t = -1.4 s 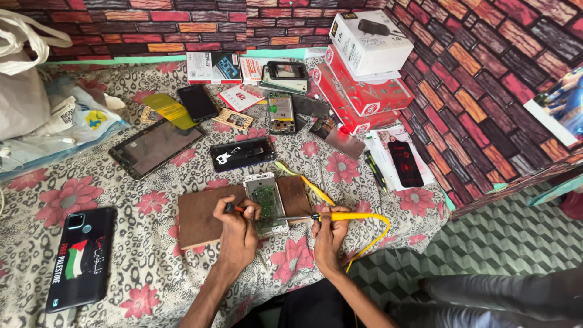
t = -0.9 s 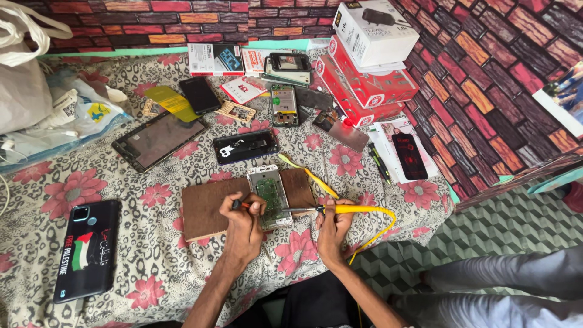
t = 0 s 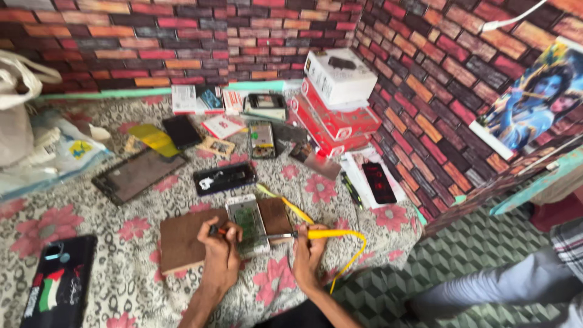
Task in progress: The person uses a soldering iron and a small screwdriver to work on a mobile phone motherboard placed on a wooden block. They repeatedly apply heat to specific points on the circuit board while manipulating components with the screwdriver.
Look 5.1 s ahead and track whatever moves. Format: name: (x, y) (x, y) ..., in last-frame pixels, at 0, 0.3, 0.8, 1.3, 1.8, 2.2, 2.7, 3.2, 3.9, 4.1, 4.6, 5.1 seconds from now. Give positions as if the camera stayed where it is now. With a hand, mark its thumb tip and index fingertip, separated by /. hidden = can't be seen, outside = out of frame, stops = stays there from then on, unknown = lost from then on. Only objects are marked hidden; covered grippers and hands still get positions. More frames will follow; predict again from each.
small black and orange screwdriver: (221, 231) (218, 229) (217, 225) (218, 224) (223, 226) (222, 229) (218, 230) (222, 234) (222, 238) (223, 238) (224, 239) (229, 245)
left hand: (229, 236)/(220, 227) (228, 229)/(213, 215) (226, 224)/(204, 211) (229, 223)/(211, 212) (232, 228)/(211, 214) (232, 231)/(216, 215) (229, 232)/(213, 216) (231, 235)/(217, 222) (231, 236)/(220, 230) (233, 236)/(221, 231) (234, 237)/(222, 234) (239, 240)/(229, 239)

